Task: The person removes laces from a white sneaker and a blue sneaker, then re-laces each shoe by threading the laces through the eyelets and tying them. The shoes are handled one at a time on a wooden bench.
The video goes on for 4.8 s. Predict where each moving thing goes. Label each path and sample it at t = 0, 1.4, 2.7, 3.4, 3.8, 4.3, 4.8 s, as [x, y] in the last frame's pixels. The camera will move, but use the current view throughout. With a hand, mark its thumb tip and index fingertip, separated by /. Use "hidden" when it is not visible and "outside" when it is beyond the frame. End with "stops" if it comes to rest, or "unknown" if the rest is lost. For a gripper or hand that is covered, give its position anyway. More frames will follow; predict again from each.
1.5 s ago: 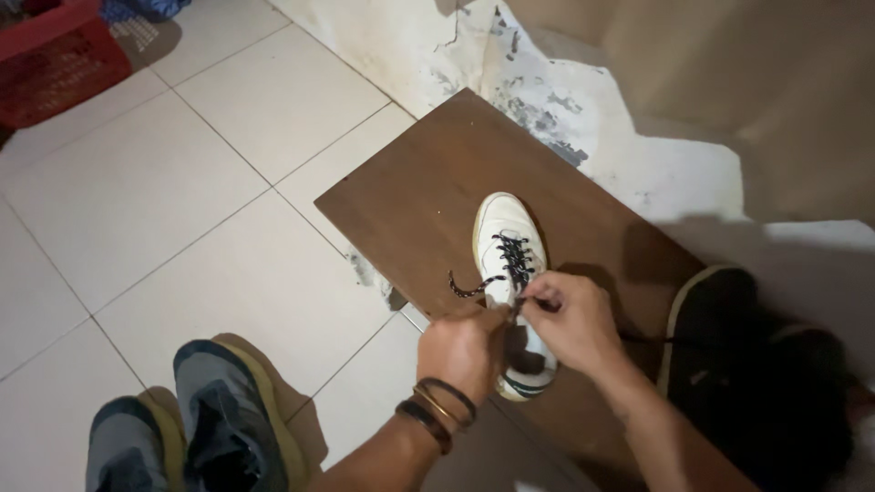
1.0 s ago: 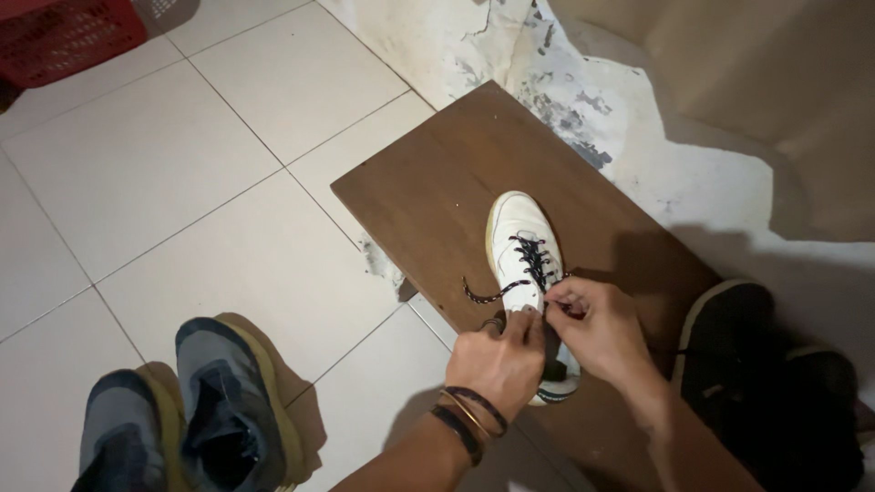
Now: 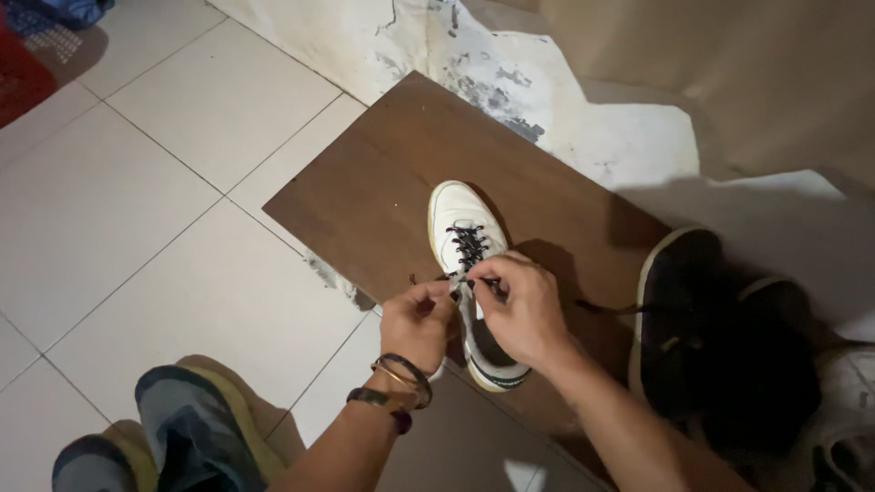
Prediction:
left hand: [451, 297]/[457, 294] [445, 297]/[451, 294] [451, 297]/[453, 295] [416, 266]/[410, 271] [408, 268]/[413, 269] [434, 256]/[435, 257] [409, 236]/[428, 224]
right hand: [477, 287]/[472, 274] [479, 288]/[475, 279] [475, 293]/[471, 286] [488, 297]/[488, 248] [488, 292]/[497, 262] [492, 288]/[498, 270] [502, 276]/[495, 271]

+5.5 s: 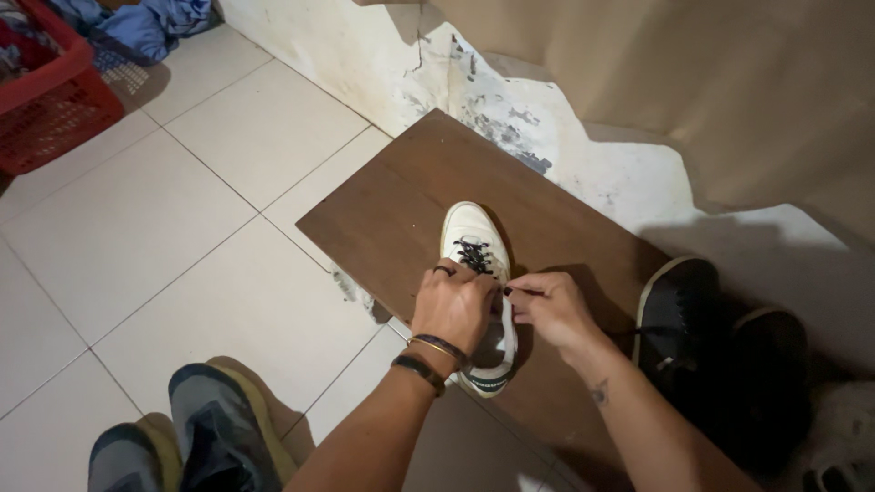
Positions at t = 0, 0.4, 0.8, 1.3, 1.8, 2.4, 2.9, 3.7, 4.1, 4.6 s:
white sneaker: [480, 295] [481, 297] [486, 296] [483, 296] [486, 298] [483, 294] [483, 296] [506, 291] [575, 284] [602, 283]
black speckled shoelace: [474, 258] [474, 257] [477, 258] [474, 259] [478, 260] [477, 256] [479, 265] [594, 256] stops
left hand: [491, 295]/[496, 286] [490, 292]/[493, 288] [493, 295]/[501, 287] [492, 296]/[498, 287] [491, 298]/[493, 285] [483, 310]/[490, 267] [480, 307]/[460, 261] [480, 285]/[474, 268] [560, 279]/[557, 258] [581, 268]/[578, 253]
right hand: [512, 291]/[504, 292] [510, 294]/[502, 293] [509, 299]/[509, 289] [510, 297]/[502, 293] [512, 293]/[504, 295] [553, 263]/[543, 265] [511, 285]/[513, 277] [532, 281]/[533, 291] [578, 289]/[597, 247] [641, 287]/[642, 268]

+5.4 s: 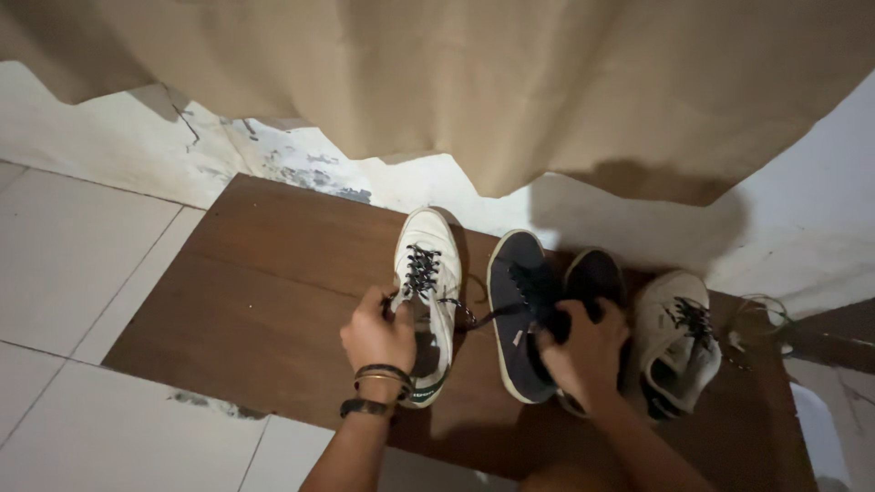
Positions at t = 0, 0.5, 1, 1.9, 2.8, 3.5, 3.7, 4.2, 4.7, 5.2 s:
white sneaker: [424, 303] [417, 303] [415, 294] [678, 353] [657, 357] [629, 350] [633, 349] [600, 330] stops
white sneaker: [675, 342] [675, 342] [675, 342] hidden [702, 372] [679, 371] [679, 367] [678, 368] [674, 365] [655, 357]
black sneaker: [521, 314] [493, 316] [461, 304] [475, 316] [475, 316] [475, 316] [475, 316] [481, 308] [483, 300] [442, 320]
black sneaker: [592, 317] [552, 317] [513, 314] [528, 321] stops
left hand: [401, 304]/[394, 289] [384, 306]/[380, 289] [376, 303]/[369, 289] [628, 345]/[626, 325] [671, 349]/[640, 315] [602, 358]/[600, 325] [627, 368]/[598, 337] [511, 307]/[457, 270] [526, 313]/[467, 276] [411, 316]/[378, 275]
right hand: [546, 336]/[559, 307] [530, 336]/[522, 306] [496, 319]/[498, 284] [613, 361]/[612, 353] [734, 400]/[741, 364] [698, 390]/[705, 358] [695, 385]/[705, 356] [690, 383]/[701, 353] [696, 374]/[705, 360] [632, 318]/[643, 273]

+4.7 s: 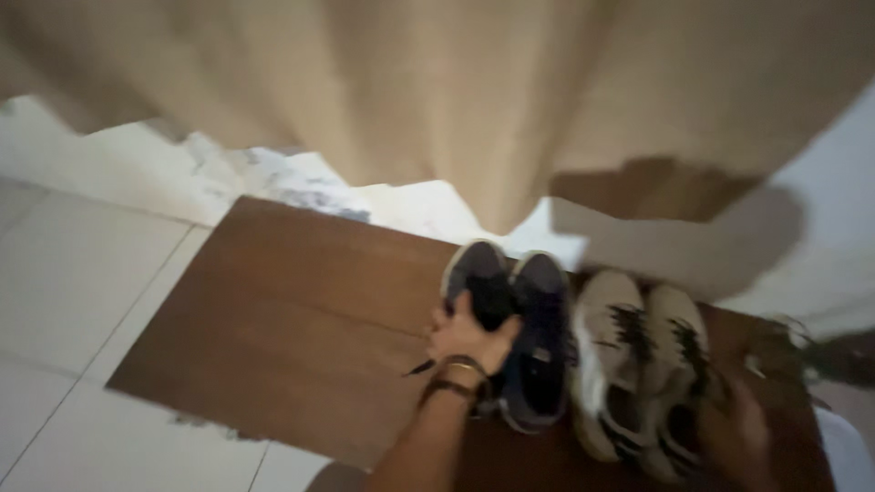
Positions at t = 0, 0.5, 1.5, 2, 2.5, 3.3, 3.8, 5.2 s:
white sneaker: [678, 380] [658, 390] stops
black sneaker: [474, 314] [439, 346] stops
blue-gray sneaker: hidden outside outside [176, 421] [207, 393] outside hidden hidden
left hand: [518, 327]/[461, 290] [399, 331]/[371, 290] outside [268, 486]/[265, 471] [272, 423]/[268, 418] [3, 400]/outside unknown
right hand: [705, 390]/[715, 374] [619, 335]/[631, 289] [221, 374]/[220, 360] [218, 366]/[202, 311] [237, 368]/[219, 324] [121, 347]/[109, 272] unknown

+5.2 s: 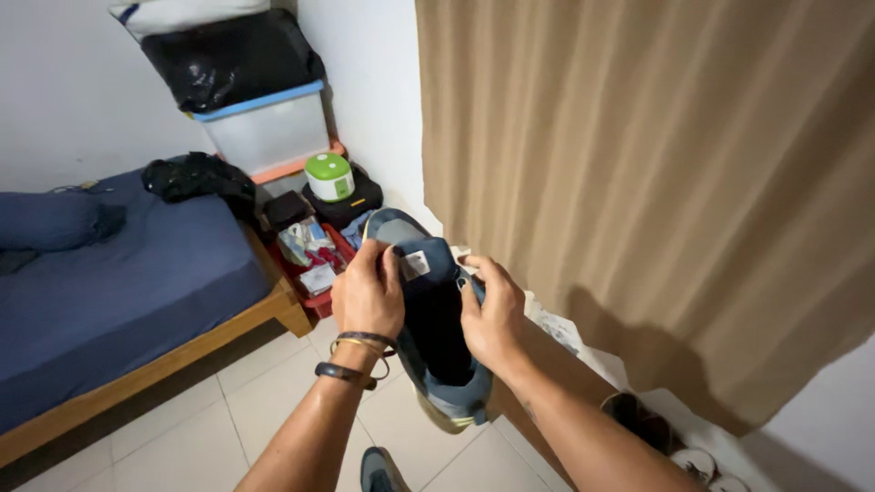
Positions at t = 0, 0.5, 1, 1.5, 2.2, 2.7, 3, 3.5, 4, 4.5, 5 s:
blue-gray sneaker: [431, 317] [429, 314] [453, 302] [461, 306] [477, 320] [490, 316] [496, 319] [502, 317] [494, 318] [494, 332] [498, 332]
dark blue shoelace: hidden hidden hidden hidden [298, 271] [260, 318] [313, 300] [353, 294] [415, 321] [417, 395] [443, 416]
left hand: [391, 248]/[390, 251] [403, 243]/[402, 242] [462, 318]/[460, 321] [468, 340]/[472, 343] [253, 142]/[255, 147] [226, 202]/[231, 197] [275, 196]/[277, 198] [362, 217]/[380, 211] [461, 251]/[465, 243] [473, 328]/[486, 320] [488, 345]/[494, 323]
right hand: [465, 278]/[468, 258] [443, 274]/[447, 253] [465, 256]/[480, 260] [485, 264]/[487, 255] [508, 280]/[510, 278] [523, 281]/[525, 280] [526, 283]/[529, 279] [534, 284]/[535, 283] [524, 287]/[524, 274] [534, 299]/[527, 288] [534, 298]/[527, 292]

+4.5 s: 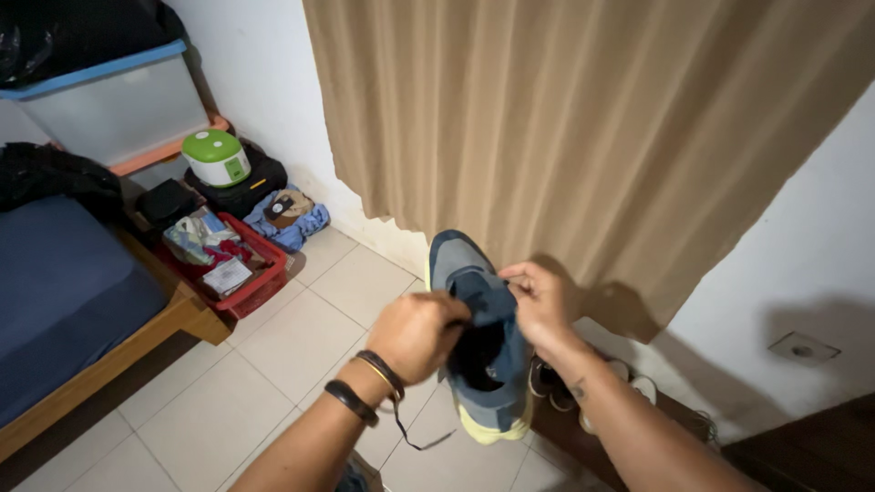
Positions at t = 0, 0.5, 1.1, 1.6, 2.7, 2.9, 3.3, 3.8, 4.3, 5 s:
blue-gray sneaker: [477, 335] [480, 333] [488, 322] [503, 296] [506, 345] [504, 347] [499, 354] [498, 350] [500, 366] [500, 366]
dark blue shoelace: [403, 410] [432, 425] [414, 387] [437, 385] [478, 350] [472, 355] [470, 341] [470, 328] [488, 351] [474, 344]
left hand: [454, 330]/[466, 320] [470, 345]/[473, 320] [442, 304]/[423, 308] [487, 301]/[484, 300] [472, 336]/[475, 333] [471, 334]/[474, 334] [472, 327]/[478, 327] [466, 324]/[468, 316] [490, 344]/[492, 338] [456, 345]/[459, 342]
right hand: [509, 286]/[502, 276] [509, 286]/[503, 280] [517, 283]/[510, 279] [513, 284]/[511, 277] [506, 342]/[509, 342] [505, 343]/[507, 344] [493, 347]/[497, 348] [485, 348]/[487, 348] [503, 339]/[495, 344] [513, 336]/[508, 335]

